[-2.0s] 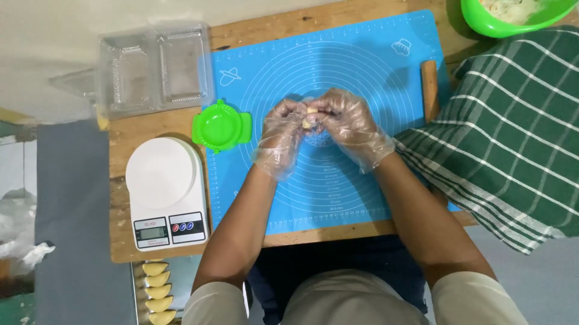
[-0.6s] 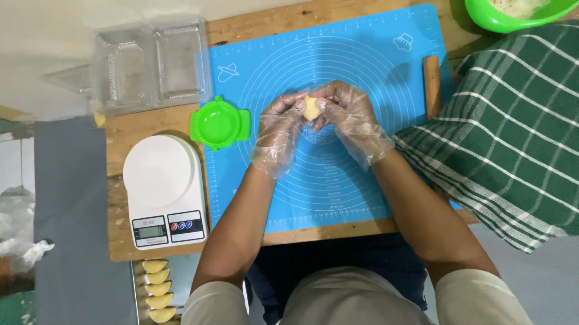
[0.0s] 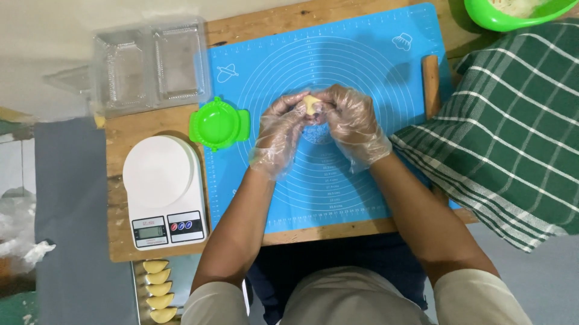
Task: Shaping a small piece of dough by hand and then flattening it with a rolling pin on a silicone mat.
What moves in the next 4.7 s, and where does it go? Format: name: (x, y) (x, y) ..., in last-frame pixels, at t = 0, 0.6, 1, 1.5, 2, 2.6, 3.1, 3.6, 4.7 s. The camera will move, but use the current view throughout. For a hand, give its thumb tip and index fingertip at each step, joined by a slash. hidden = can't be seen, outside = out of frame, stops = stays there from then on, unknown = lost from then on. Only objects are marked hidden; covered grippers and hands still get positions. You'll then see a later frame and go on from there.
left hand: (309, 102)/(309, 90) (311, 105)/(312, 92) (305, 104)/(307, 94) (303, 102)/(305, 94) (304, 96)/(309, 87) (306, 98)/(310, 105) (301, 92)/(303, 106) (309, 103)/(308, 96) (307, 104)/(306, 100)
right hand: (317, 102)/(314, 95) (314, 101)/(312, 93) (303, 105)/(305, 93) (306, 114)/(304, 92) (311, 102)/(313, 92) (315, 109)/(310, 105) (316, 103)/(312, 104) (316, 101)/(314, 95) (314, 109)/(312, 105)

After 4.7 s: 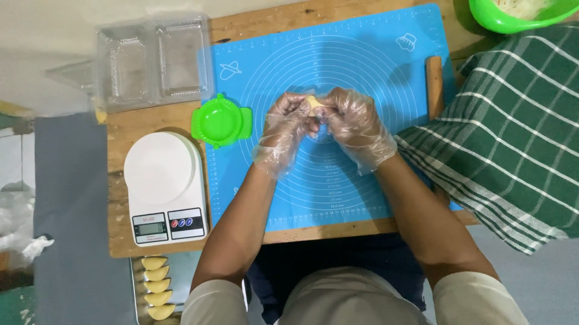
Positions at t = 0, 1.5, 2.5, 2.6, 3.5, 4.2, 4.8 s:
right hand: (318, 108)/(316, 104) (306, 110)/(308, 91) (316, 107)/(313, 104) (310, 109)/(313, 90) (310, 103)/(309, 95) (317, 101)/(316, 95) (314, 101)/(314, 99)

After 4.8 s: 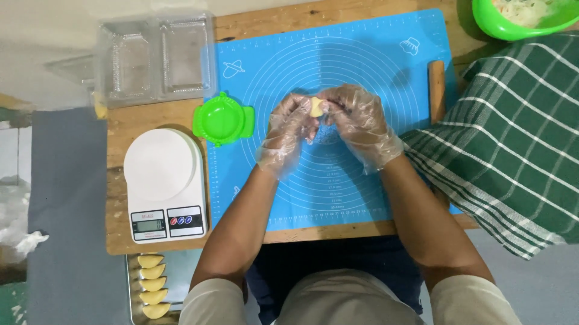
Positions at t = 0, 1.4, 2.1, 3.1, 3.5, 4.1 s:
right hand: (318, 102)/(318, 100) (323, 106)/(319, 104) (311, 105)/(307, 104) (318, 104)/(323, 96) (310, 113)/(310, 95) (315, 102)/(316, 90)

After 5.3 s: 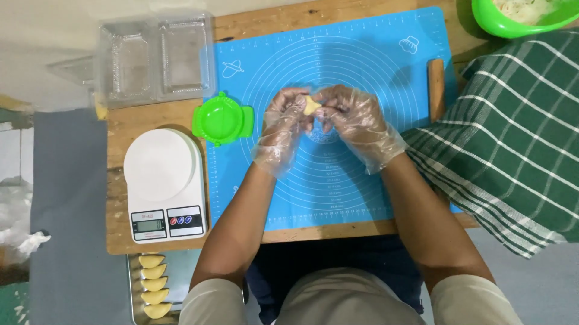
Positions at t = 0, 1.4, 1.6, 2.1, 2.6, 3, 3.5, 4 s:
left hand: (304, 97)/(306, 91) (308, 101)/(314, 101) (304, 98)/(307, 99) (307, 100)/(312, 100) (306, 99)/(316, 91) (315, 102)/(318, 91) (312, 99)/(323, 90) (313, 107)/(311, 98)
right hand: (310, 109)/(310, 99) (313, 108)/(313, 97) (293, 116)/(295, 97) (311, 106)/(313, 101) (311, 106)/(315, 89) (310, 104)/(309, 94) (313, 104)/(312, 104) (307, 107)/(318, 96)

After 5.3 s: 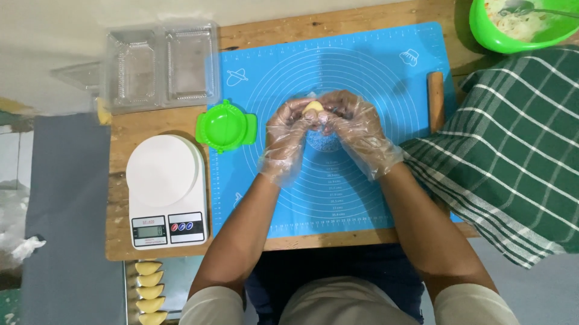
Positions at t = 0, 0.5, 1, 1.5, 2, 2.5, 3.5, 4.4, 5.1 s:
small piece of yellow dough: (314, 107) (317, 108) (320, 112) (322, 110) (319, 113) (320, 110) (321, 113) (321, 113) (326, 113)
left hand: (318, 113)/(311, 96) (322, 115)/(305, 98) (322, 116)/(318, 98) (332, 116)/(319, 101) (325, 115)/(320, 104) (327, 115)/(315, 99) (326, 118)/(320, 108) (327, 117)/(314, 99) (332, 119)/(322, 102)
right hand: (314, 113)/(318, 100) (321, 109)/(321, 102) (318, 114)/(323, 102) (320, 113)/(325, 95) (320, 112)/(324, 104) (322, 111)/(328, 94) (313, 111)/(318, 103) (316, 113)/(319, 105) (328, 104)/(331, 100)

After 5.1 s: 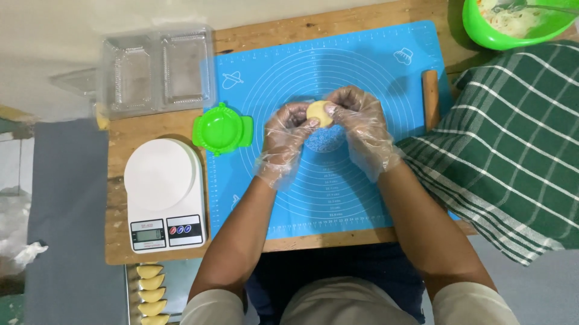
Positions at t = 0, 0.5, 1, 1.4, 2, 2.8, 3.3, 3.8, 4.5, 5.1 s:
left hand: (326, 119)/(316, 103) (314, 108)/(308, 92) (321, 119)/(313, 106) (320, 115)/(315, 105) (319, 116)/(314, 107) (323, 120)/(314, 108) (313, 107)/(310, 97) (320, 120)/(313, 109) (312, 116)/(310, 109) (314, 116)/(315, 112)
right hand: (321, 105)/(324, 101) (314, 115)/(317, 108) (314, 112)/(319, 107) (317, 107)/(318, 103) (316, 110)/(320, 106) (318, 107)/(319, 103) (313, 117)/(318, 110) (312, 111)/(317, 105) (310, 114)/(312, 108) (312, 108)/(313, 107)

